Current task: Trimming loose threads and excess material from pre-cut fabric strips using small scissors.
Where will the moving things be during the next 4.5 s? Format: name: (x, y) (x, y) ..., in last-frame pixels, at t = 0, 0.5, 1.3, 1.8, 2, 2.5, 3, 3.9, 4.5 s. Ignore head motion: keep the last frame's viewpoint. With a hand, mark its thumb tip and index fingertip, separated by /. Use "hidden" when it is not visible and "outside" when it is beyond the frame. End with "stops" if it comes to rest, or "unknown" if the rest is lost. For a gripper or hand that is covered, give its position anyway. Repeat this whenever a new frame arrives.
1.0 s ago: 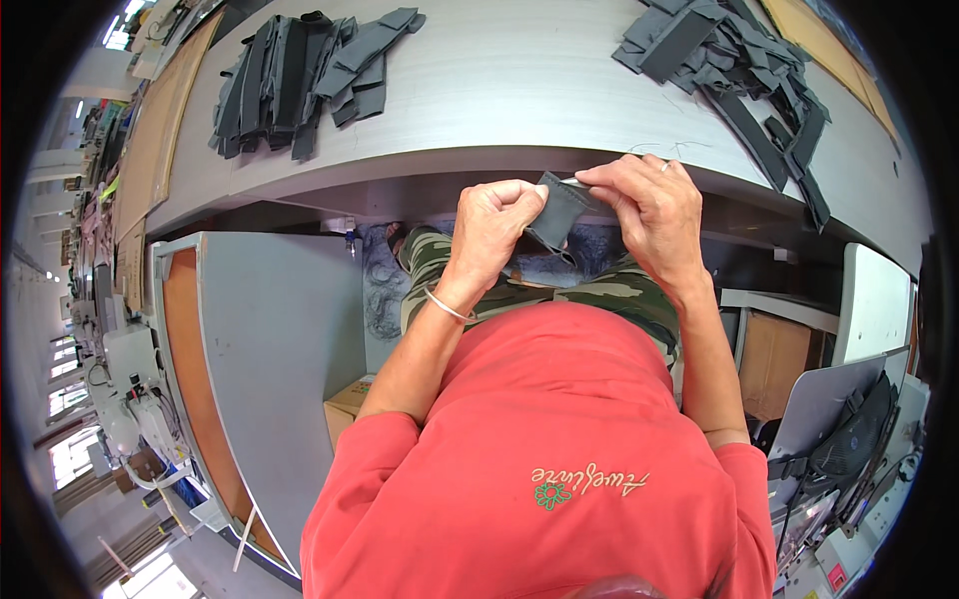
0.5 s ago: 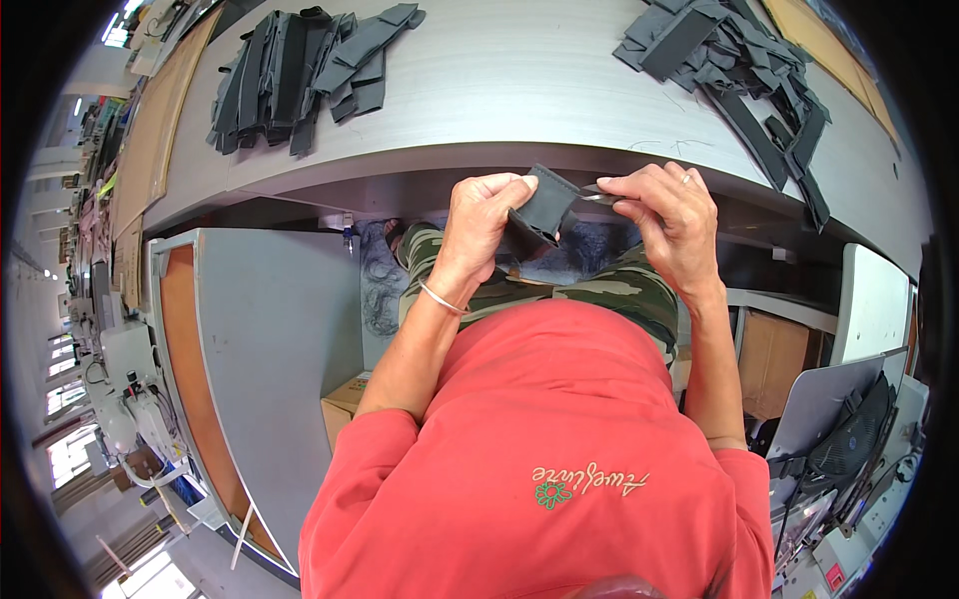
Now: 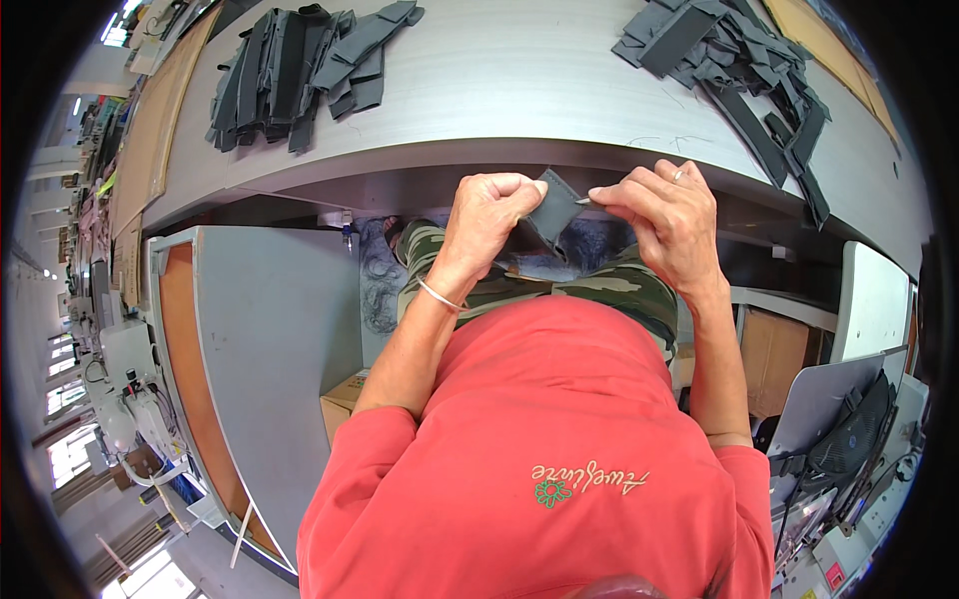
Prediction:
dark gray sewn fabric strip: (554, 208) (563, 221) (540, 169) (543, 169) (549, 165) (536, 147) (537, 147) (554, 155) (548, 157)
small thread snips with yellow cord: (596, 201) (595, 182) (589, 192) (580, 206) (610, 167) (585, 203) (599, 156) (573, 162) (594, 161)
left hand: (540, 187)/(542, 211) (551, 197)/(545, 218) (560, 214)/(547, 136) (559, 220)/(546, 135) (568, 226)/(534, 120) (537, 172)/(516, 117) (544, 178)/(495, 103) (556, 195)/(515, 117) (551, 192)/(517, 120)
right hand: (617, 204)/(606, 196) (596, 183)/(582, 165) (586, 197)/(578, 178) (584, 208)/(575, 193) (588, 179)/(583, 151) (578, 214)/(562, 195) (589, 169)/(586, 144) (571, 168)/(567, 149) (590, 166)/(589, 149)

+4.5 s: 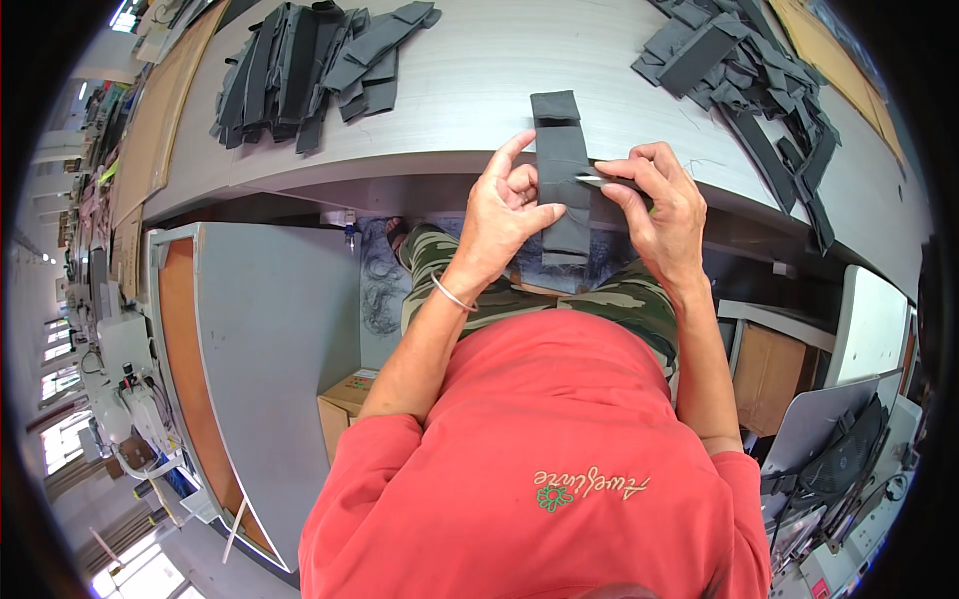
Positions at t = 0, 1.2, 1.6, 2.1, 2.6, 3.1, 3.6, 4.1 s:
dark gray sewn fabric strip: (562, 174) (567, 173) (577, 167) (555, 139) (573, 123) stops
small thread snips with yellow cord: (608, 181) (604, 192) (636, 175) (641, 171) (631, 154) (622, 156) (600, 145) (604, 138)
left hand: (564, 210)/(532, 134) (567, 193)/(535, 129) (530, 155)/(511, 128) (572, 115)/(541, 97) (584, 107)/(547, 98) (582, 111)/(548, 104) (576, 108)/(551, 106) (574, 112)/(552, 105)
right hand: (604, 186)/(605, 169) (575, 204)/(590, 147) (598, 189)/(598, 149) (617, 176)/(611, 160) (629, 157)/(627, 142) (623, 159)/(621, 152) (606, 152)/(598, 138) (614, 148)/(607, 135)

